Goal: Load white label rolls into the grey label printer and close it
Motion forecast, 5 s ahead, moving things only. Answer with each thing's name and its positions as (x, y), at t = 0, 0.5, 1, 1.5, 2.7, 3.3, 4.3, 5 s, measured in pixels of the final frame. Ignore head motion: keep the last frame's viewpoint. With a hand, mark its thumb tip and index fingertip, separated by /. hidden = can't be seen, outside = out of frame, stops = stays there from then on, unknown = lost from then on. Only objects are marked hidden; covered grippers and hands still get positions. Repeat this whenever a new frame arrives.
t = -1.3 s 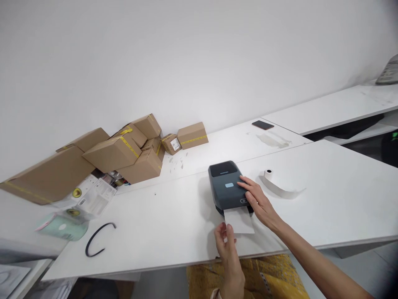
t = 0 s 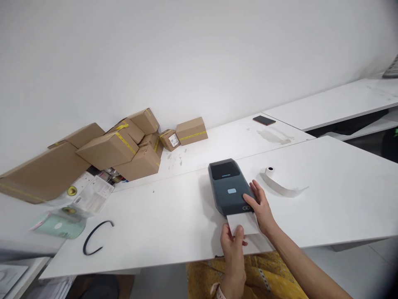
left hand: (240, 225)/(237, 223) (218, 195)/(214, 188) (219, 194)/(215, 188) (225, 208)/(212, 194) (225, 213)/(211, 196) (229, 215)/(209, 198) (241, 223)/(245, 235) (211, 219)/(221, 226)
right hand: (245, 193)/(253, 181) (245, 192)/(247, 185) (246, 193)/(247, 186) (245, 202)/(241, 188) (234, 202)/(229, 193) (233, 201)/(229, 192) (241, 200)/(232, 190) (235, 198)/(230, 193)

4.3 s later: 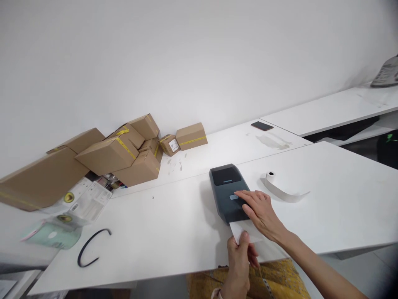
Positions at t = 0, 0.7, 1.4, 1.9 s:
left hand: (246, 230)/(249, 243) (214, 225)/(225, 233) (226, 214)/(214, 202) (217, 200)/(209, 187)
right hand: (245, 205)/(235, 195) (239, 204)/(233, 198) (253, 205)/(251, 189) (247, 191)/(246, 172)

